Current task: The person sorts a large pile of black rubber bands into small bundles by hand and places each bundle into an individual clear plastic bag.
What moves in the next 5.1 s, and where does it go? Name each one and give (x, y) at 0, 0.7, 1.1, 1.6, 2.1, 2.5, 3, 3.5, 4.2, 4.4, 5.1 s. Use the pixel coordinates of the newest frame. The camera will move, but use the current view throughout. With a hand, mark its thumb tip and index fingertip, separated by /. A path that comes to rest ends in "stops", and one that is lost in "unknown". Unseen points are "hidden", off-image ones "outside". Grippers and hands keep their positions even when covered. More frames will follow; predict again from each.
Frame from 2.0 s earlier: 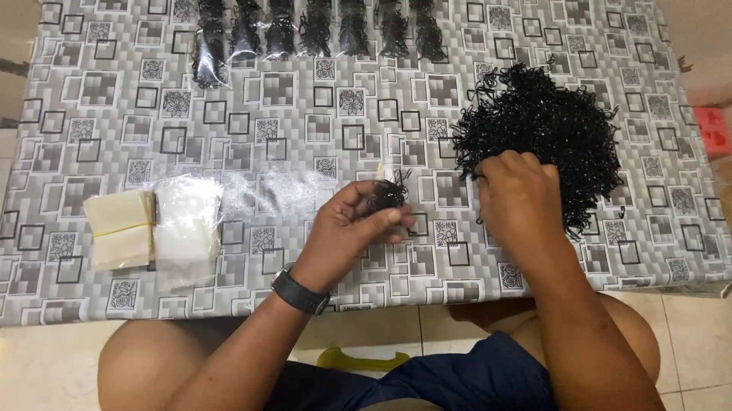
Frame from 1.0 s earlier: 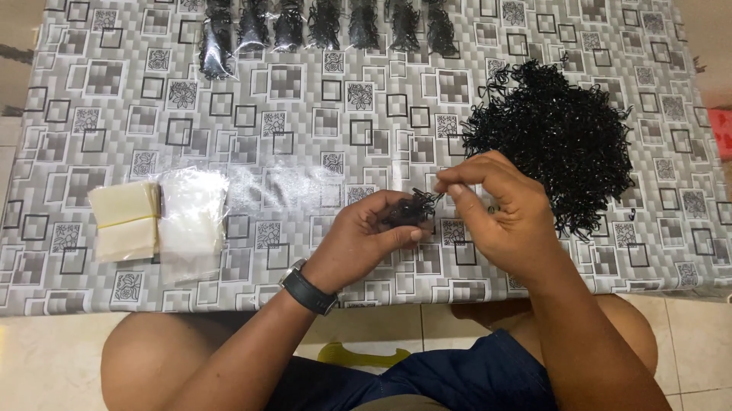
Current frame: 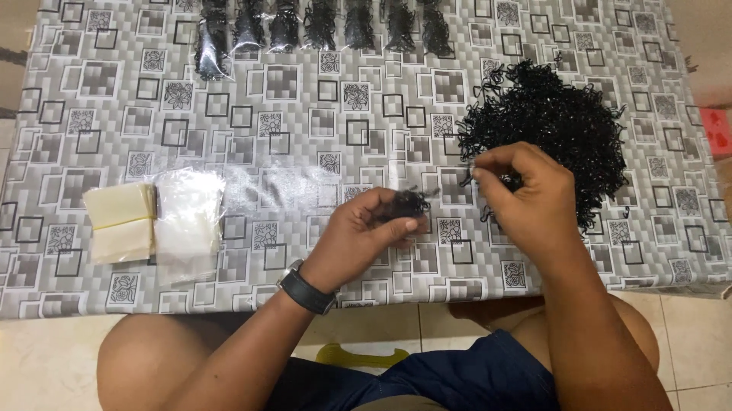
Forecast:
clear plastic bag of black rubber bands: (401, 205) (408, 210) (401, 199) (374, 181) (386, 191) (409, 208) (407, 205) (395, 195) (399, 201) (388, 189) (312, 114)
left hand: (416, 223)/(416, 207) (415, 223)/(415, 204) (409, 212)/(411, 199) (377, 187)/(381, 191) (390, 192)/(390, 196) (420, 221)/(415, 211) (412, 221)/(412, 209) (405, 212)/(401, 184) (407, 211)/(408, 195) (392, 199)/(391, 184) (319, 137)/(308, 117)
right hand: (476, 172)/(477, 164) (454, 195)/(437, 187) (451, 191)/(444, 172) (416, 200)/(412, 182) (484, 176)/(478, 170) (460, 182)/(469, 168) (445, 184)/(435, 175) (450, 188)/(444, 177) (422, 199)/(419, 175) (412, 211)/(412, 192) (389, 212)/(382, 199)

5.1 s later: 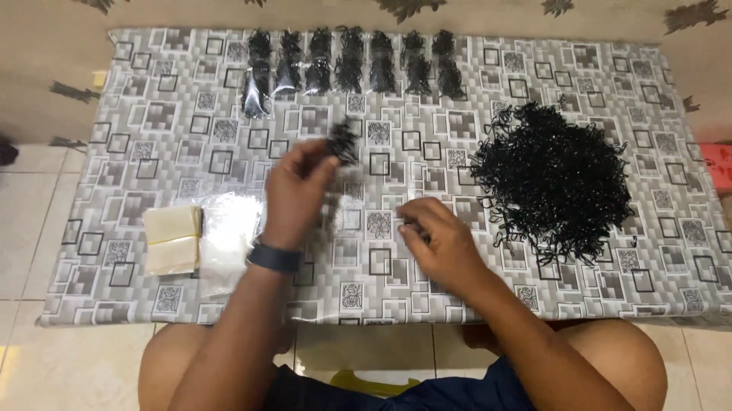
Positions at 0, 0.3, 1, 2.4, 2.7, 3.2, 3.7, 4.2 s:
clear plastic bag of black rubber bands: (341, 144) (290, 106) (293, 95) stops
small clear plastic bag: hidden hidden hidden hidden hidden (239, 228) (244, 222) (297, 230)
left hand: (344, 163)/(335, 147) (282, 119)/(271, 101) (330, 142)/(321, 119) (252, 244)/(244, 209) (250, 242)/(240, 208) (227, 245)/(232, 203) (241, 211)/(242, 181) (314, 226)/(320, 202)
right hand: (403, 230)/(398, 219) (400, 233)/(395, 221) (403, 231)/(397, 223) (551, 185)/(542, 163) (540, 183)/(541, 149) (525, 177)/(516, 158) (551, 170)/(547, 149) (544, 114)/(563, 97)

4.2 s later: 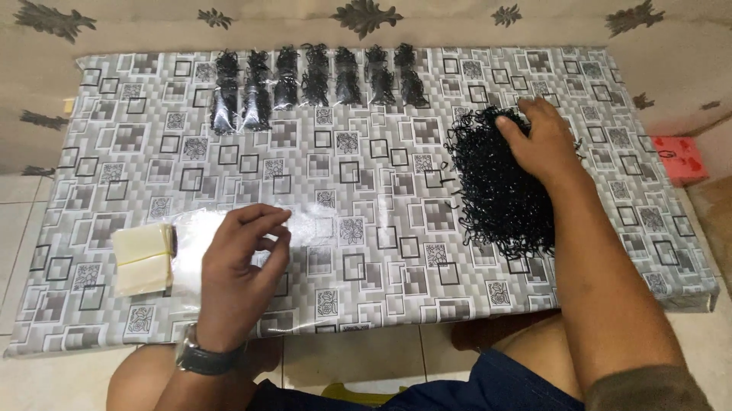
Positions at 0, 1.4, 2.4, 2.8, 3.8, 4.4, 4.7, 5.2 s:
small clear plastic bag: (265, 242) (300, 248) (335, 244) (368, 245) (381, 250) (375, 245) stops
left hand: (283, 237)/(287, 213) (312, 249)/(320, 228) (345, 244)/(342, 220) (371, 244)/(360, 209) (378, 248)/(382, 248) (383, 253)/(373, 208) (375, 248)/(376, 205) (371, 252)/(375, 209)
right hand: (502, 118)/(519, 102) (517, 177)/(531, 146) (508, 186)/(504, 174) (390, 247)/(390, 237) (398, 247)/(401, 241) (397, 243)/(394, 240) (397, 242)/(396, 237) (398, 237)/(397, 236)

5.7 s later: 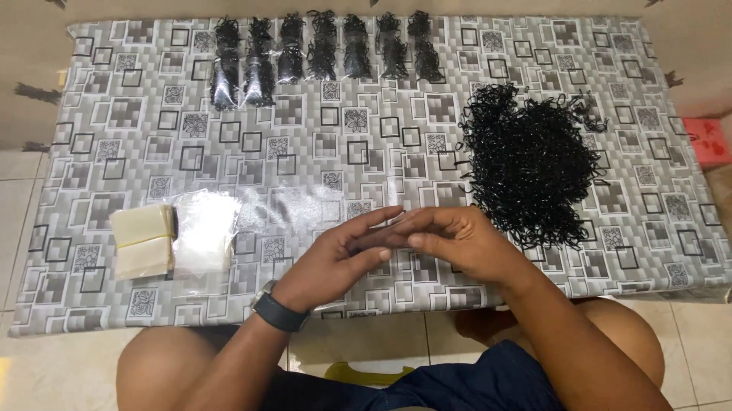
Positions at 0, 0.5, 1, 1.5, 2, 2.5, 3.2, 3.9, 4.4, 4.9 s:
small clear plastic bag: (382, 237) (391, 250) (399, 228) (367, 212) (371, 224) stops
small bundle of black rubber bands: hidden hidden hidden hidden hidden (408, 198) (394, 213) (376, 223) stops
left hand: (387, 256)/(400, 211) (386, 238)/(415, 225) (405, 242)/(404, 194) (384, 223)/(368, 181) (395, 234)/(374, 192) (403, 240)/(384, 196) (399, 234)/(380, 193) (396, 236)/(377, 196) (401, 239)/(380, 198) (401, 239)/(382, 198)
right hand: (409, 242)/(397, 231) (401, 272)/(382, 262) (415, 243)/(393, 213) (484, 198)/(499, 173) (486, 183)/(490, 175) (414, 204)/(418, 198) (434, 200)/(419, 192) (498, 180)/(497, 171) (464, 183)/(463, 177) (433, 199)/(423, 192)

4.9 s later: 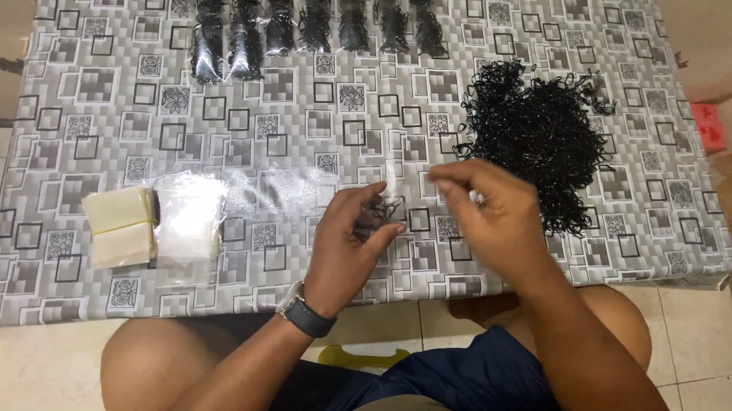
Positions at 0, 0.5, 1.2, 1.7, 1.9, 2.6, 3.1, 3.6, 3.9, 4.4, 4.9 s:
small clear plastic bag: (377, 213) (380, 212) (387, 214) (377, 211) (376, 208) (386, 214) (399, 213) (401, 209) (398, 206) (381, 203) (395, 211)
small bundle of black rubber bands: (383, 211) (386, 209) (393, 212) (384, 207) (383, 204) (392, 209) (404, 209) (405, 206) (401, 204) (386, 200) (397, 209)
left hand: (403, 229)/(383, 184) (403, 230)/(383, 185) (406, 229)/(389, 184) (399, 224)/(378, 180) (398, 223)/(377, 180) (410, 227)/(392, 181) (419, 228)/(404, 179) (419, 229)/(403, 180) (415, 224)/(397, 177) (405, 218)/(381, 175) (414, 229)/(396, 182)
right hand: (440, 186)/(429, 178) (520, 155)/(521, 152) (421, 196)/(414, 190) (423, 216)/(418, 208) (409, 220)/(408, 217) (529, 163)/(528, 149) (443, 197)/(436, 183) (446, 194)/(437, 175) (452, 186)/(441, 173) (495, 170)/(497, 159) (521, 155)/(523, 144)

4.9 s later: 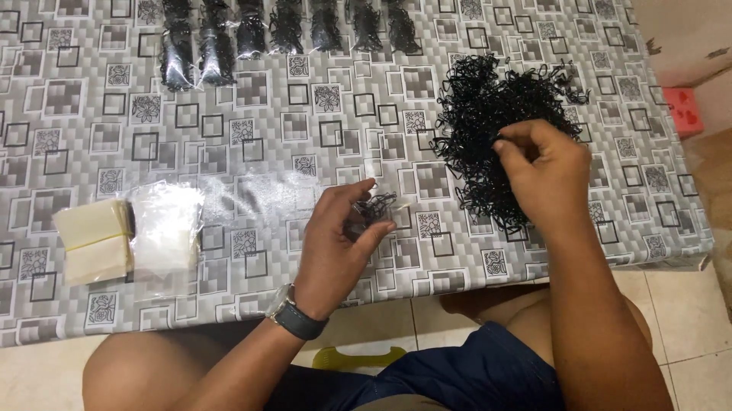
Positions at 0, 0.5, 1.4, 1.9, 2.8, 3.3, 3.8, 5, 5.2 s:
small clear plastic bag: (373, 210) (383, 213) (379, 208) (363, 202) (357, 216) (343, 201) (345, 199) (355, 209) (354, 211)
small bundle of black rubber bands: (375, 208) (387, 210) (386, 203) (369, 197) (363, 212) (350, 195) (351, 192) (361, 203) (360, 205)
left hand: (393, 226)/(373, 181) (399, 229)/(381, 183) (399, 227)/(376, 180) (381, 218)/(357, 171) (374, 230)/(361, 191) (354, 206)/(351, 192) (354, 204)/(354, 192) (367, 225)/(365, 210) (367, 225)/(366, 209)
right hand: (497, 148)/(498, 137) (421, 198)/(416, 188) (441, 174)/(428, 169) (379, 218)/(384, 212) (399, 202)/(392, 178) (445, 266)/(397, 194) outside/(615, 397) (549, 100)/(564, 82) (589, 63)/(604, 59)

